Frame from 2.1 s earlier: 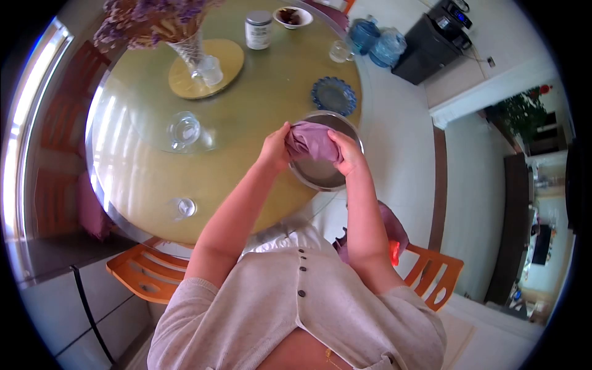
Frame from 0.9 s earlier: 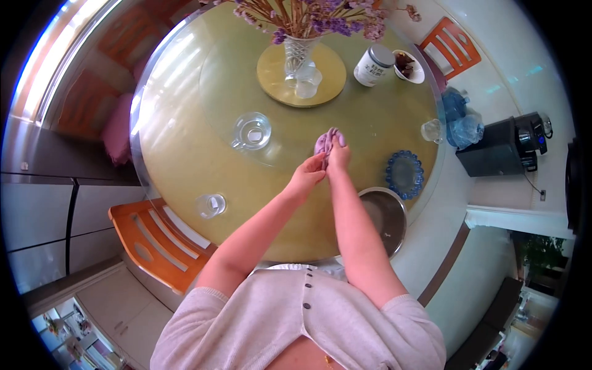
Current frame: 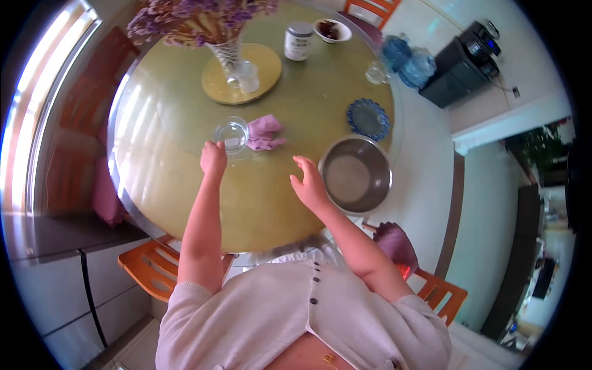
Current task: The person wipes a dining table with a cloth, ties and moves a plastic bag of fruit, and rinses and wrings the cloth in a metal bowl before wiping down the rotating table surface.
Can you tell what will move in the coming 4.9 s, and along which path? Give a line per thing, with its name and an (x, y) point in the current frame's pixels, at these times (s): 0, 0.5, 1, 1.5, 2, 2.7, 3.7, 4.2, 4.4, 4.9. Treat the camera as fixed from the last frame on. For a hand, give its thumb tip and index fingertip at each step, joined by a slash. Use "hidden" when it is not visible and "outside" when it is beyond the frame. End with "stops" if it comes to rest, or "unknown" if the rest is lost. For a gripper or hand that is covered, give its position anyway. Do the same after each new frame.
purple cloth: (265, 132) (265, 132) (265, 132) (265, 132) (265, 132) (265, 132) (268, 127) (332, 76) (316, 87) (293, 66)
clear glass pitcher: (231, 135) (320, 147) (349, 151) (360, 152) (281, 178) (225, 187) (228, 174) stops
metal bowl: (355, 175) (355, 175) (355, 175) (355, 175) (348, 173) (307, 200) (294, 203) stops
left hand: (220, 142)/(215, 149) (309, 143)/(297, 144) (356, 160)/(350, 156) (368, 169)/(367, 168) (271, 188)/(270, 200) (224, 200)/(228, 204) (240, 160)/(232, 156) (304, 131)/(279, 119) (309, 134)/(280, 118) (293, 137)/(276, 122)
right hand: (292, 177)/(296, 159) (354, 180)/(355, 169) (375, 179)/(375, 169) (374, 179)/(374, 169) (381, 160)/(386, 151) (341, 187)/(345, 186) (265, 139)/(258, 135) (331, 71)/(327, 62) (307, 94)/(300, 89) (285, 75)/(277, 68)

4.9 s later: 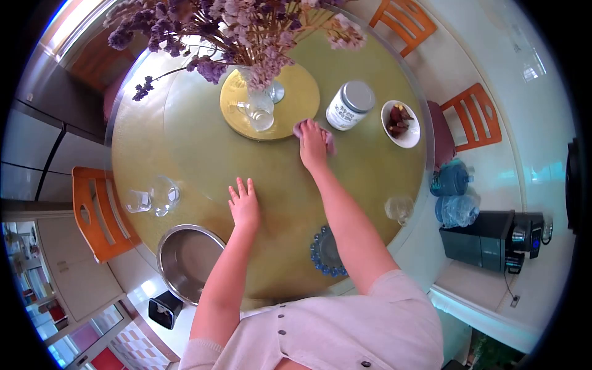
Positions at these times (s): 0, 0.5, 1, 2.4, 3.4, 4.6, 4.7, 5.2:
purple cloth: (314, 136) (282, 156) (297, 135) (345, 163) (278, 164) (204, 136) (199, 143) (257, 181)
left hand: (250, 207)/(247, 180) (246, 207)/(243, 177) (249, 214)/(242, 177) (246, 215)/(239, 176) (236, 207)/(235, 174) (231, 203)/(219, 198) stops
right hand: (301, 137)/(300, 124) (267, 175)/(261, 161) (300, 127)/(298, 120) (335, 164)/(345, 148) (265, 173)/(269, 152) (191, 147)/(190, 128) (186, 155)/(180, 140) (256, 193)/(240, 189)

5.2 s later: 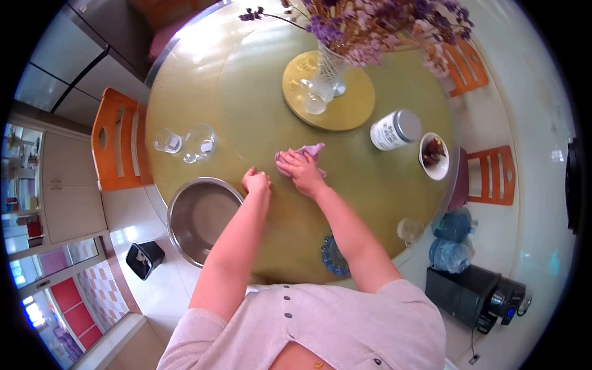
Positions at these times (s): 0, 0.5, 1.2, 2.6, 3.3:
purple cloth: (300, 160) (353, 150) (371, 172) (350, 194) (336, 143)
left hand: (263, 172)/(254, 165) (276, 178)/(276, 178) (268, 173)/(270, 174) (274, 174)/(279, 177) (270, 171)/(274, 175)
right hand: (292, 172)/(279, 162) (345, 155)/(346, 143) (357, 171)/(371, 162) (339, 185)/(337, 177) (325, 135)/(335, 118)

